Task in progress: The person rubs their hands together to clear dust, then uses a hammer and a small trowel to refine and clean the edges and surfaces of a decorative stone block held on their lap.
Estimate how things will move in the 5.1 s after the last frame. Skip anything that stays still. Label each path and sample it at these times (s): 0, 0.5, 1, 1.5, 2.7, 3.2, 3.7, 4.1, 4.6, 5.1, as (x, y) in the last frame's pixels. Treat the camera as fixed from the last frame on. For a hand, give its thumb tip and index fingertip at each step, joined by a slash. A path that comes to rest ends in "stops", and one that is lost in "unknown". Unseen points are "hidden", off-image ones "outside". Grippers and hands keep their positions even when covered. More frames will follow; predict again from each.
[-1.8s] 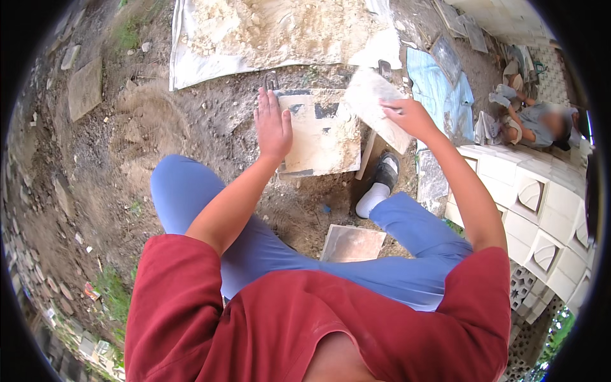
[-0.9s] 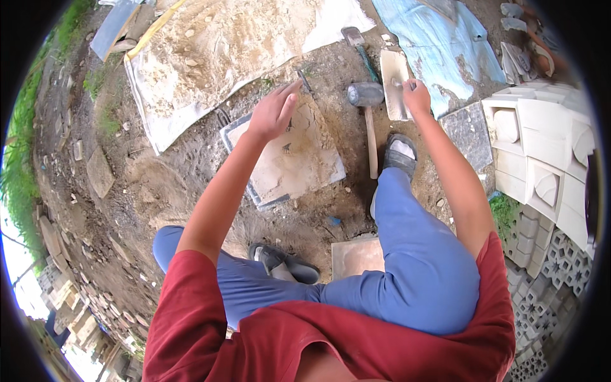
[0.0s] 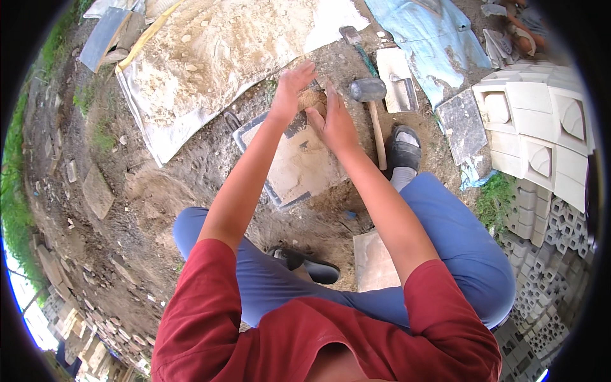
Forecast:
left hand: (292, 69)/(315, 63) (279, 65)/(302, 74) (291, 73)/(308, 78) (290, 76)/(303, 82) (229, 47)/(245, 50) (313, 98)/(326, 81) (282, 107)/(303, 87) (310, 141)/(323, 112) (312, 144)/(305, 113) (344, 154)/(331, 127)
right hand: (305, 110)/(331, 85) (301, 95)/(308, 75) (326, 80)/(330, 66) (329, 79)/(335, 66) (324, 87)/(325, 71) (346, 154)/(366, 129) (335, 158)/(354, 133) (356, 136)/(368, 114) (367, 141)/(364, 123) (390, 144)/(358, 127)

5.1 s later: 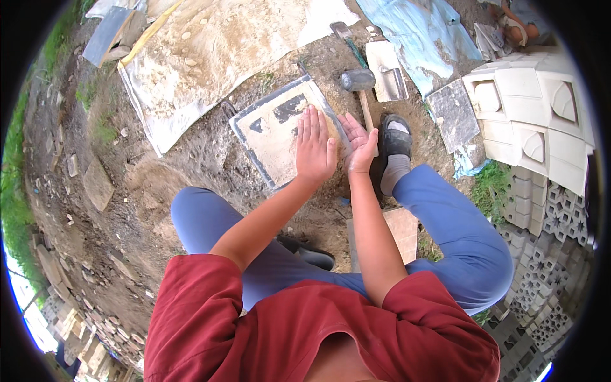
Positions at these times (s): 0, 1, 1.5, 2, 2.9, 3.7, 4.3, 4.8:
rectangular plastering trowel: (387, 72) (387, 72) (387, 72) (387, 72) (387, 72) (387, 72) (378, 66) (412, 60)
left hand: (332, 138)/(319, 112) (358, 128)/(352, 102) (348, 130)/(356, 106) (342, 124)/(341, 100) (274, 107)/(257, 90) (278, 105)/(255, 89) (271, 108)/(250, 93) (280, 104)/(259, 89)
right hand: (377, 127)/(346, 114) (363, 127)/(347, 117) (362, 125)/(345, 115) (359, 120)/(343, 111) (358, 89)/(344, 86) (374, 85)/(374, 86) (377, 81)/(390, 73) (409, 60)/(419, 65)

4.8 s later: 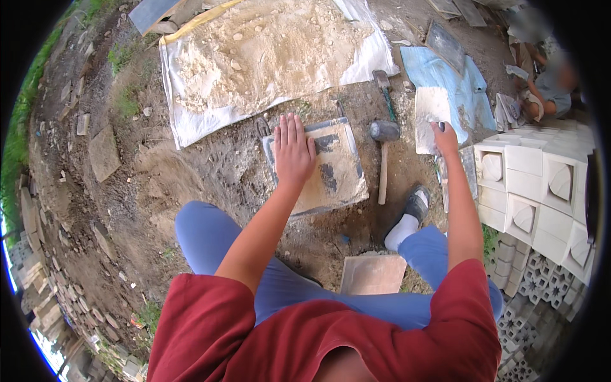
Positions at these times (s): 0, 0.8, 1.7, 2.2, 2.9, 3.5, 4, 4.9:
rectangular plastering trowel: (432, 120) (382, 206) (373, 201) (373, 198) (374, 200) (404, 164) (368, 56) (378, 91)
left hand: (312, 136)/(296, 116) (294, 129)/(281, 109) (371, 198)/(368, 170) (371, 216)/(372, 185) (373, 203)/(374, 174) (314, 153)/(296, 130) (310, 154)/(292, 132) (316, 133)/(291, 113)
right hand: (432, 122)/(438, 127) (388, 205)/(387, 217) (384, 208)/(373, 209) (386, 209)/(372, 209) (390, 209)/(376, 211) (413, 161)/(409, 170) (354, 51)/(355, 51) (391, 75)/(393, 90)

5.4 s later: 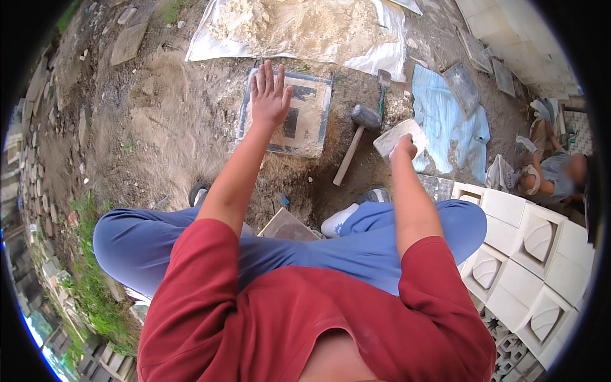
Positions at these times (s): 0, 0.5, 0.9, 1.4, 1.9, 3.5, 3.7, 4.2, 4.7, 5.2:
rubber mallet with wooden handle: (357, 135) (359, 137) (369, 116) (285, 108) (286, 113) (285, 132) (279, 133) (271, 131) (270, 129) (275, 111)
left hand: (293, 86)/(285, 63) (245, 102)/(227, 92) (246, 110)/(248, 107) (253, 112)/(247, 106) (254, 111)/(250, 107) (242, 109)/(248, 104) (227, 113)/(245, 101) (225, 116)/(242, 101) (229, 119)/(241, 104) (242, 111)/(247, 107)
right hand: (410, 135)/(402, 143) (351, 141)/(360, 141) (366, 124)/(367, 130) (295, 118)/(306, 128) (294, 124)/(305, 132) (291, 147)/(304, 152) (286, 147)/(298, 153) (277, 143)/(286, 146) (277, 141)/(289, 147) (279, 124)/(294, 133)

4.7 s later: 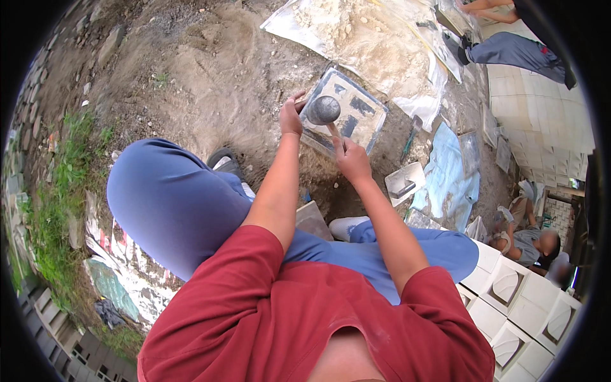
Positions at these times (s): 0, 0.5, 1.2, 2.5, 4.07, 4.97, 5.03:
rubber mallet with wooden handle: (331, 125) (340, 112) (348, 116) (330, 117) (389, 145) stops
left hand: (292, 98)/(305, 90) (305, 97)/(308, 96) (313, 100)/(311, 100) (288, 91)/(301, 94) (362, 119)/(360, 96) unknown
right hand: (336, 139)/(340, 148) (342, 125)/(348, 138) (349, 128)/(351, 141) (336, 128)/(341, 141) (398, 139)/(407, 142) (408, 137)/(402, 140) (408, 140)/(403, 143)

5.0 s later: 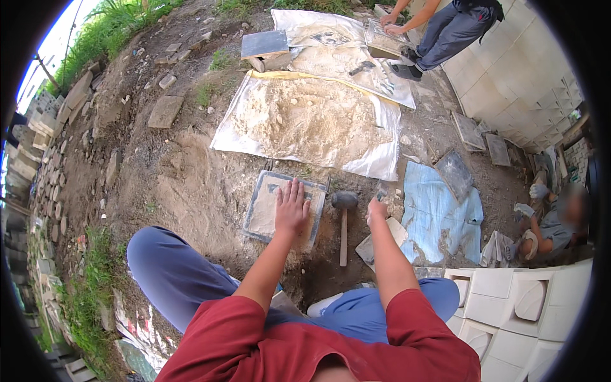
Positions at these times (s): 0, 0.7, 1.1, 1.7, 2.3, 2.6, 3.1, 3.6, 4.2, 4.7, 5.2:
rectangular plastering trowel: (382, 244) (382, 244) (382, 244) (381, 239) (386, 228) (357, 212) (353, 231) (368, 237) (356, 230) stops
small green-handled scraper: (380, 195) (381, 212) (359, 210) (355, 213) (355, 213) hidden hidden hidden hidden hidden hidden
right hand: (374, 197)/(372, 202) (359, 210)/(356, 214) (358, 220)/(359, 218) (378, 237)/(388, 237) (393, 224)/(391, 230) (365, 207)/(362, 217) (365, 222)/(366, 236) (376, 231)/(375, 246) (366, 225)/(364, 239) (365, 223)/(362, 238) (359, 222)/(357, 237)

